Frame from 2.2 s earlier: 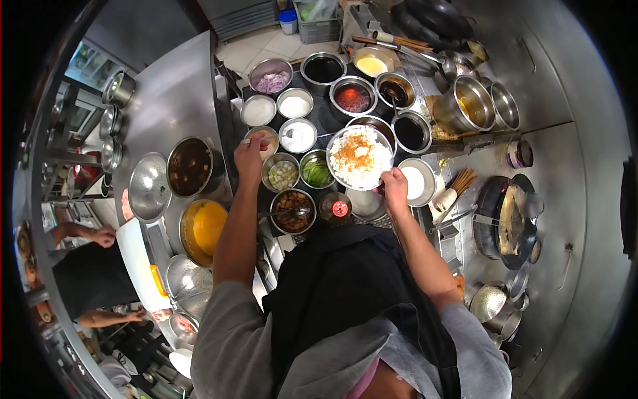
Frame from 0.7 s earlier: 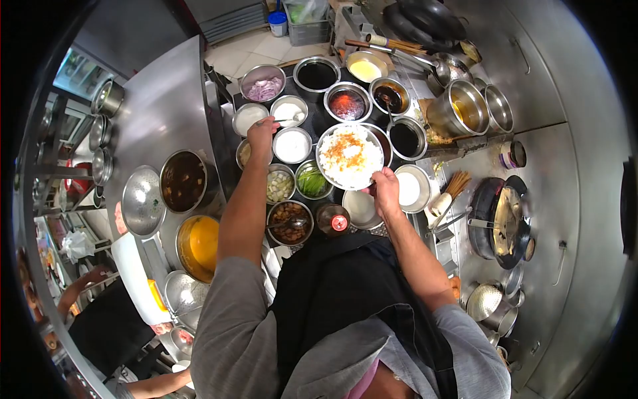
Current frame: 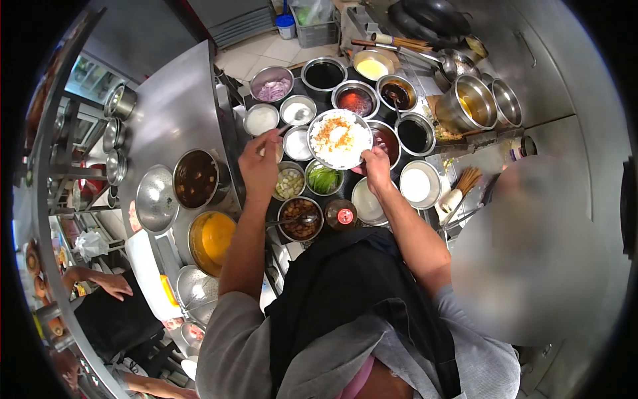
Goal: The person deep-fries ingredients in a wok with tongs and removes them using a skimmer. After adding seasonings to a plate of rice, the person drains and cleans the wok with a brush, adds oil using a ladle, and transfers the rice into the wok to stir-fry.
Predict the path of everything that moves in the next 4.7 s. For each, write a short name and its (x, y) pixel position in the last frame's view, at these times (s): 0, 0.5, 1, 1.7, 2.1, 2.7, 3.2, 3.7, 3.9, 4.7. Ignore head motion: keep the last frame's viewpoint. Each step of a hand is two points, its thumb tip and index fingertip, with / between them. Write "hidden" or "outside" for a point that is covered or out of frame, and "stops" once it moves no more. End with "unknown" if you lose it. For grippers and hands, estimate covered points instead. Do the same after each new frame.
metal plate of rice: (340, 139) (332, 149) (286, 315) (262, 332) hidden hidden hidden hidden hidden hidden
metal tongs: (477, 212) (477, 212) (477, 212) (477, 212) (477, 212) (487, 203) (441, 207) stops
wire mesh skimmer: hidden hidden hidden hidden (510, 107) (510, 107) (527, 174) (506, 173) (518, 172) (514, 161)
left hand: (272, 137)/(273, 133) (269, 172)/(265, 164) (334, 317)/(330, 308) (321, 348)/(320, 341) (391, 316)/(395, 308) (496, 237)/(509, 229) (514, 216)/(524, 215) (507, 241)/(511, 229) (515, 241)/(521, 231) (514, 219)/(518, 211)
right hand: (362, 151)/(359, 150) (370, 155)/(368, 154) (311, 292)/(309, 292) (284, 324)/(282, 320) (402, 296)/(401, 295) (435, 343)/(433, 341) (439, 297)/(437, 293) (452, 288)/(449, 281) (448, 284)/(445, 278) (434, 314)/(434, 306)

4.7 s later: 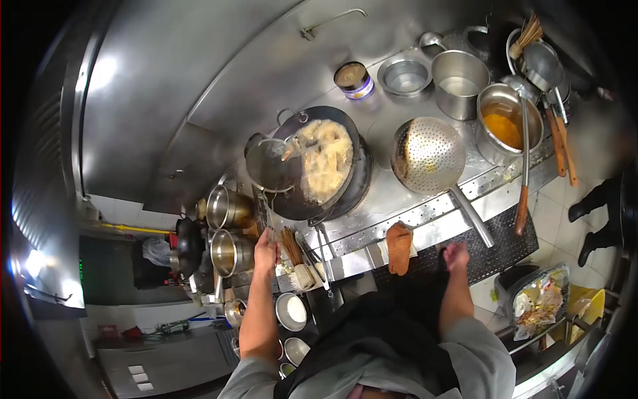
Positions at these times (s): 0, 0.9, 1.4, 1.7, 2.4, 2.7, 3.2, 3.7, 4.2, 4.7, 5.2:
wire mesh skimmer: (272, 166) (266, 158) (330, 163) (335, 148) (331, 162) (333, 158) (374, 125) (261, 148) (315, 143) (330, 138) (382, 125)
large perforated steel skimmer: (429, 155) (422, 160) (414, 160) (395, 156) (388, 176) (386, 178) (407, 163) (420, 164) stops
left hand: (274, 241)/(270, 228) (232, 250)/(231, 237) (283, 256)/(284, 239) (293, 251)/(293, 233) (288, 272)/(291, 256) (295, 273)/(297, 257) (329, 272)/(323, 253) (252, 246)/(247, 232) (292, 234)/(289, 220) (294, 255)/(292, 238) (338, 255)/(337, 237)
right hand: (464, 240)/(454, 240) (443, 244)/(446, 242) (433, 253)/(436, 250) (418, 248)/(421, 246) (406, 267)/(410, 265) (405, 270)/(408, 267) (414, 256)/(417, 254) (429, 245)/(430, 245) (430, 246)/(432, 245) (429, 250)/(430, 250) (428, 251)/(430, 251)

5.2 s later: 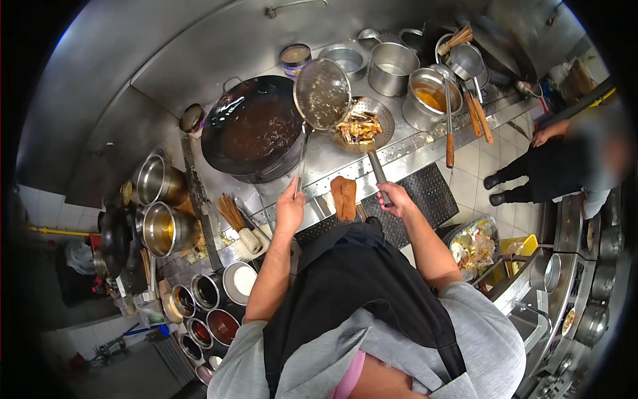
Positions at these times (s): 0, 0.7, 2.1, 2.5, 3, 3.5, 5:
wire mesh skimmer: (323, 95) (182, 143) hidden hidden hidden hidden (152, 175)
large perforated steel skimmer: (363, 125) (359, 124) (258, 364) outside outside outside (356, 118)
orange cloth: (344, 198) (344, 198) (344, 198) (344, 198) (344, 198) (344, 198) (355, 186)
left hand: (300, 194)/(297, 178) (184, 166)/(183, 158) (356, 343)/(351, 340) (359, 360)/(357, 358) (352, 364)/(347, 362) (354, 343)/(352, 339) (356, 172)/(348, 164)
right hand: (379, 186)/(380, 187) (377, 185)/(377, 186) (352, 354)/(339, 353) outside outside (338, 386)/(328, 385) (377, 160)/(361, 158)

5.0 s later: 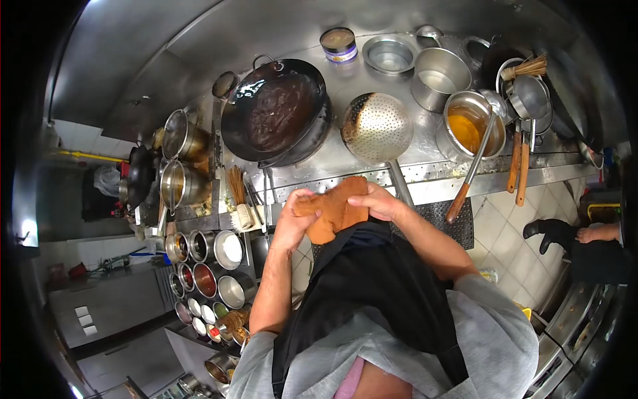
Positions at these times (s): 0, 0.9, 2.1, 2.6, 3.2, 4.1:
orange cloth: (332, 209) (432, 232) (242, 166) (241, 172) (212, 179) (180, 144)
long steel ladle with wooden grip: (478, 157) (490, 159) (191, 97) (177, 105) (141, 134) (114, 136)
black wok: (273, 111) (273, 111) (274, 111) (269, 114) (238, 118) (195, 98)
left hand: (318, 207)/(313, 196) (470, 201)/(462, 187) (194, 130)/(194, 121) (184, 129)/(186, 126) (151, 147)/(150, 146) (127, 146)/(126, 148)
right hand: (349, 198)/(339, 188) (415, 209)/(400, 206) (265, 154)/(266, 159) (267, 162)/(268, 159) (236, 164)/(241, 159) (192, 131)/(195, 126)

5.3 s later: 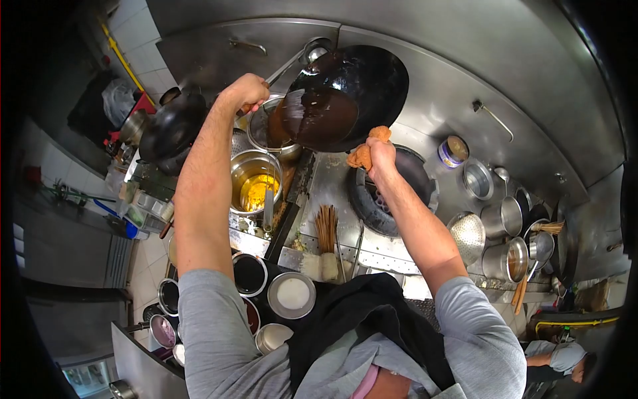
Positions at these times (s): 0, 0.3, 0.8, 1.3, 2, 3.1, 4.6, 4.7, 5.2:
orange cloth: (367, 149) (365, 144) (361, 135) (346, 125) (420, 233) (485, 317) (427, 290) stops
long steel ladle with wooden grip: (285, 68) (281, 67) (270, 67) (250, 82) (349, 82) (495, 205) (410, 212) (424, 215) (510, 250)
black wok: (346, 99) (345, 94) (338, 83) (307, 70) (403, 175) (407, 186) stops
left hand: (265, 98)/(264, 97) (263, 97)/(262, 98) (256, 102)/(256, 101) (257, 122)/(256, 122) (328, 160)/(320, 130) (499, 212)/(498, 212) (370, 278)/(368, 249) (390, 278)/(388, 251) (492, 280)/(502, 264)
right hand: (368, 140)/(370, 137) (366, 136)/(370, 132) (358, 126)/(364, 123) (341, 128)/(353, 121) (424, 227)/(421, 224) (494, 310)/(491, 307) (416, 275)/(410, 274) (415, 276)/(410, 275) (412, 290)/(407, 287)

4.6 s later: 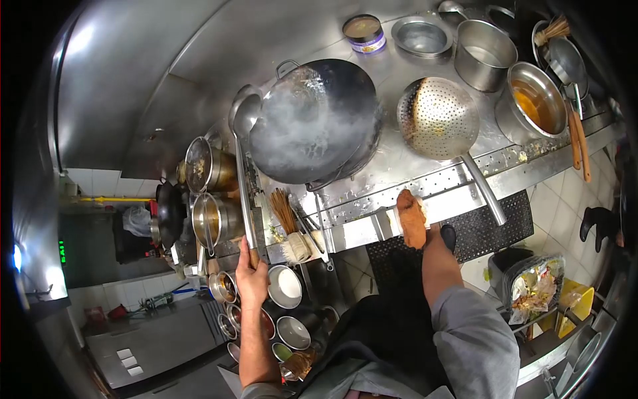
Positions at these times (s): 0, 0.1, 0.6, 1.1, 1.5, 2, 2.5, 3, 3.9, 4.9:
orange cloth: (412, 218) (412, 218) (412, 218) (412, 218) (411, 219) (404, 213) (324, 187) (333, 184) (353, 247) (332, 184)
long steel ladle with wooden grip: (243, 180) (256, 169) (497, 91) (537, 120) stops
black wok: (313, 121) (313, 121) (313, 121) (313, 121) (313, 121) (313, 121) (310, 120) (312, 120) (315, 139) (311, 119)
bamboo wok brush: (288, 224) (288, 224) (288, 224) (288, 224) (288, 222) (262, 216) (278, 123) (263, 127) (256, 137) (266, 88)
left hand: (263, 261)/(243, 237) (279, 254)/(258, 228) (481, 166)/(483, 126) (483, 209)/(482, 189) (301, 243)/(285, 238) (277, 241)/(267, 237) (272, 149)/(267, 136) (252, 151)/(247, 139) (233, 181)/(224, 176) (275, 106)/(261, 99)
right hand: (417, 196)/(408, 199) (416, 198)/(407, 200) (426, 216)/(419, 214) (429, 223)/(432, 219) (422, 224)/(430, 205) (405, 206)/(401, 200) (320, 168)/(317, 179) (325, 176)/(326, 174) (359, 229)/(338, 236) (321, 174)/(318, 177)

